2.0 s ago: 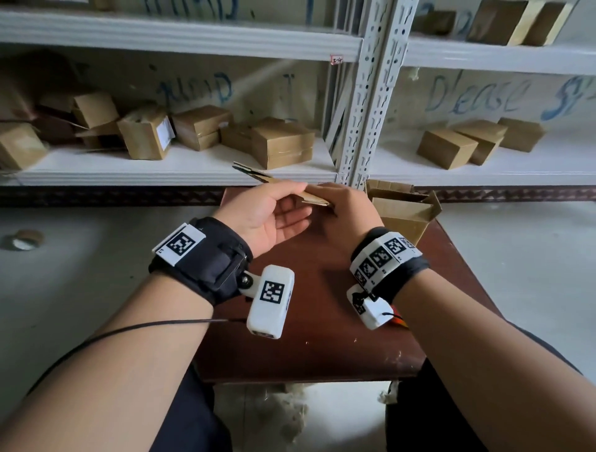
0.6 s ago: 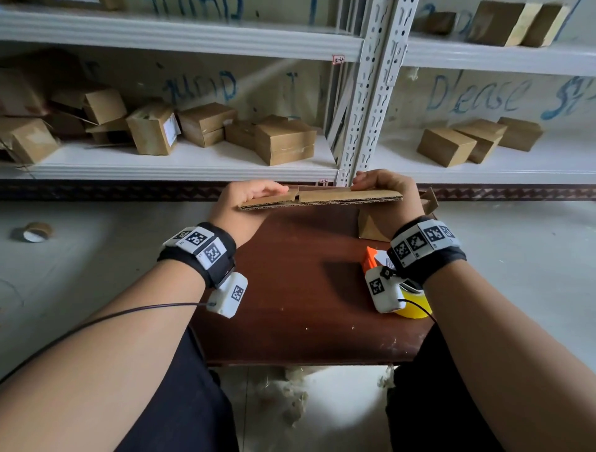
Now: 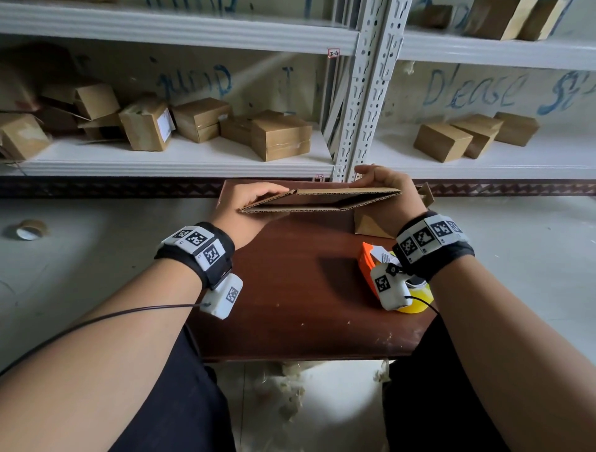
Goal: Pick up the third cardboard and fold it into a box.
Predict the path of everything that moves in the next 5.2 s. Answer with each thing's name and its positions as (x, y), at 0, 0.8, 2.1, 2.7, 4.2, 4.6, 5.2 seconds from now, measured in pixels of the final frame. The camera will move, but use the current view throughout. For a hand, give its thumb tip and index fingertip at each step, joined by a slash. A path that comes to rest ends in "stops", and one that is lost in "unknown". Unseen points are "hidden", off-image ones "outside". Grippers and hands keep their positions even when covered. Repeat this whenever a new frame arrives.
small brown cardboard box: (319, 199) (309, 196) (313, 183) (313, 187) (312, 195) stops
left hand: (286, 212)/(287, 191) (304, 244)/(278, 183) (250, 166)/(264, 160) (282, 153)/(282, 160) (280, 161)/(285, 171) (278, 162)/(285, 170) (270, 176)/(267, 181)
right hand: (345, 208)/(354, 191) (343, 203)/(339, 168) (371, 149)/(329, 170) (361, 166)/(334, 174) unknown

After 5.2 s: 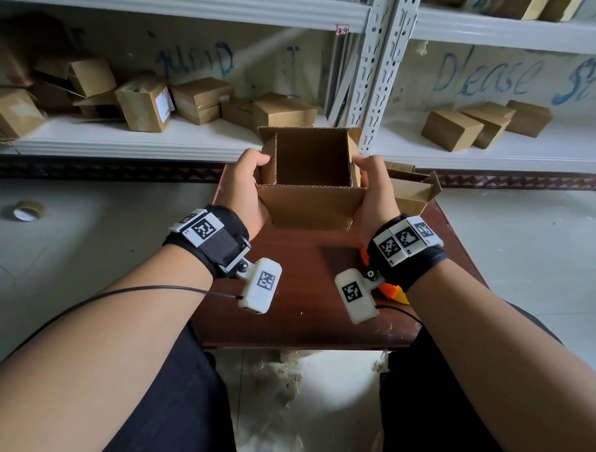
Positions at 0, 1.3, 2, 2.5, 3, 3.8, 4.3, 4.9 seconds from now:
small brown cardboard box: (311, 181) (317, 187) (320, 174) (288, 164) (291, 162) (291, 167) (297, 167) (305, 203)
left hand: (272, 158)/(269, 164) (280, 167)/(283, 156) (282, 132)/(283, 142) (223, 120)/(270, 135) (247, 130)/(304, 158) (261, 136)/(270, 182) (272, 134)/(275, 169) (294, 161)/(273, 177)
right hand: (349, 154)/(332, 158) (344, 171)/(337, 168) (344, 161)/(332, 171) (286, 205)/(307, 163) (281, 207)/(298, 156) (318, 158)/(301, 149) (309, 162)/(317, 140) (317, 183)/(318, 175)

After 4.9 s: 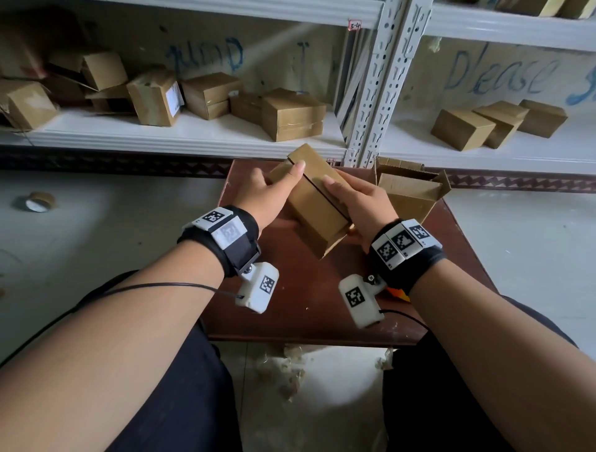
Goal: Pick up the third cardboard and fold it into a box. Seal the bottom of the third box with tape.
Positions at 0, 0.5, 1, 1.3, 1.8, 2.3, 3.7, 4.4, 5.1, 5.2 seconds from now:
small brown cardboard box: (314, 199) (313, 251) (303, 264) (304, 258) (305, 251) (310, 232) (316, 224) stops
orange tape dispenser with yellow roll: (398, 293) (398, 293) (398, 293) (398, 293) (398, 293) (398, 293) (398, 293) (409, 259) (393, 252) (402, 245)
left hand: (304, 156)/(282, 172) (306, 209)/(283, 222) (297, 227)/(274, 238) (304, 232)/(280, 248) (307, 228)/(286, 237) (294, 208)/(275, 219) (300, 166)/(286, 153) (366, 253)/(366, 263) (370, 259)/(364, 265) (370, 252)/(364, 258)
right hand: (326, 178)/(327, 170) (314, 212)/(319, 216) (297, 225)/(320, 235) (296, 264)/(320, 232) (300, 253)/(318, 221) (317, 214)/(346, 207) (352, 172)/(352, 186) (369, 246)/(397, 245) (380, 234)/(391, 236) (392, 212)/(400, 238)

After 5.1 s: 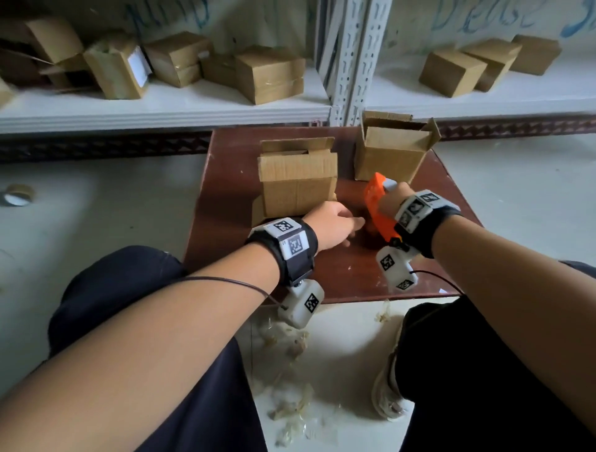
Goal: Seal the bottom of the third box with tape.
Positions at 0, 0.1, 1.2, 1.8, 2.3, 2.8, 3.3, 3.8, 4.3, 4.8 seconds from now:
orange tape dispenser with yellow roll: (384, 207) (392, 199) (351, 169) (332, 170) (331, 190) (324, 197) (320, 212) (329, 217) (347, 227) (353, 234)
left hand: (362, 216)/(356, 223) (360, 210)/(356, 217) (341, 203)/(329, 176) (309, 193)/(321, 162) (291, 152)/(302, 159) (284, 172)/(292, 166) (286, 166)/(289, 172) (288, 164)/(287, 174) (269, 150)/(268, 159) (263, 145)/(264, 154)
right hand: (371, 192)/(383, 194) (381, 168)/(392, 194) (355, 139)/(341, 145) (337, 151)/(328, 174) (325, 169)/(344, 199) (317, 175)/(344, 210) (308, 194)/(346, 221) (316, 202)/(346, 221) (330, 216)/(367, 233) (338, 226)/(368, 240)

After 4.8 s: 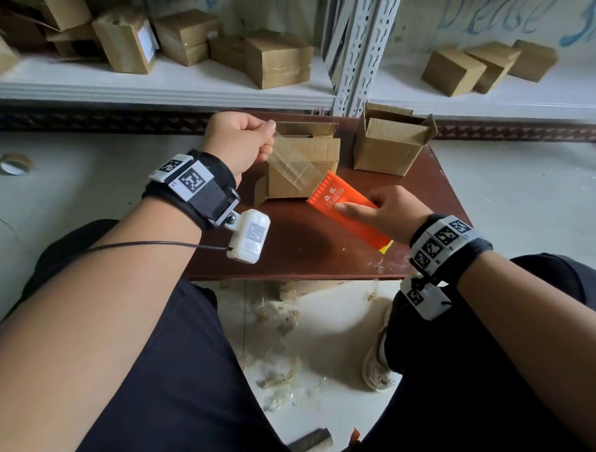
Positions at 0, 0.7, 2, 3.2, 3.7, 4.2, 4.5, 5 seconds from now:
orange tape dispenser with yellow roll: (350, 212) (350, 214) (357, 218) (368, 208) (365, 208) (386, 211) (378, 217) (382, 218)
strip of clear tape: (294, 162) (285, 157) (276, 156) hidden hidden (354, 227) (303, 172) (331, 167)
left hand: (272, 125)/(272, 133) (253, 109)/(258, 118) (231, 97)/(234, 103) (355, 174)/(346, 181) (359, 175)/(351, 183) (379, 169)/(379, 180) (310, 132)/(313, 138) (325, 140)/(325, 147)
right hand: (337, 205)/(363, 221) (338, 209)/(362, 221) (343, 214)/(370, 223) (356, 190)/(375, 209) (352, 194)/(371, 209) (364, 197)/(380, 208) (357, 171)/(373, 193) (307, 191)/(310, 160)

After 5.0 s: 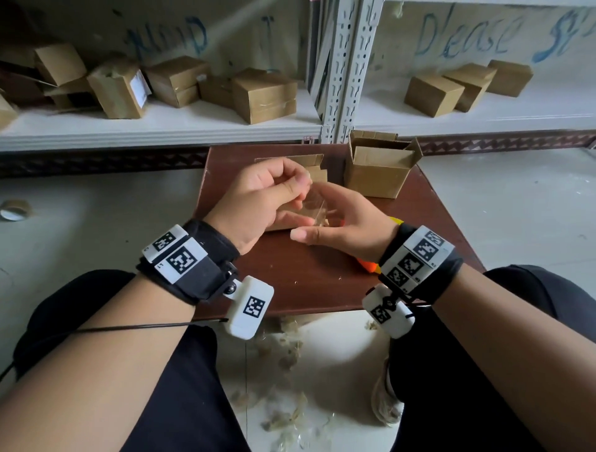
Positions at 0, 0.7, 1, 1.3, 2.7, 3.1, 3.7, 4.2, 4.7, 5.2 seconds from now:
small brown cardboard box: (304, 191) (304, 191) (304, 191) (304, 191) (304, 191) (286, 179) (287, 185) (288, 190) (288, 193) (290, 196)
strip of clear tape: (315, 205) (273, 183) (279, 158) (281, 152) (283, 141) (283, 144) (281, 159) (278, 166) (283, 162) (287, 170)
left hand: (307, 179)/(307, 187) (215, 123)/(216, 127) (208, 119)/(210, 123) (223, 135)/(218, 134) (240, 122)/(237, 126) (245, 124)/(243, 125) (243, 124)/(238, 126) (245, 133)/(241, 136) (251, 158)/(248, 158) (253, 169)/(249, 167)
right hand: (293, 230)/(295, 198) (310, 217)/(320, 223) (331, 182)/(331, 202) (342, 159)/(342, 174) (321, 144)/(319, 149) (321, 133)/(320, 140) (305, 151)/(309, 156) (303, 157)/(306, 163) (310, 152)/(312, 158) (322, 163)/(325, 176)

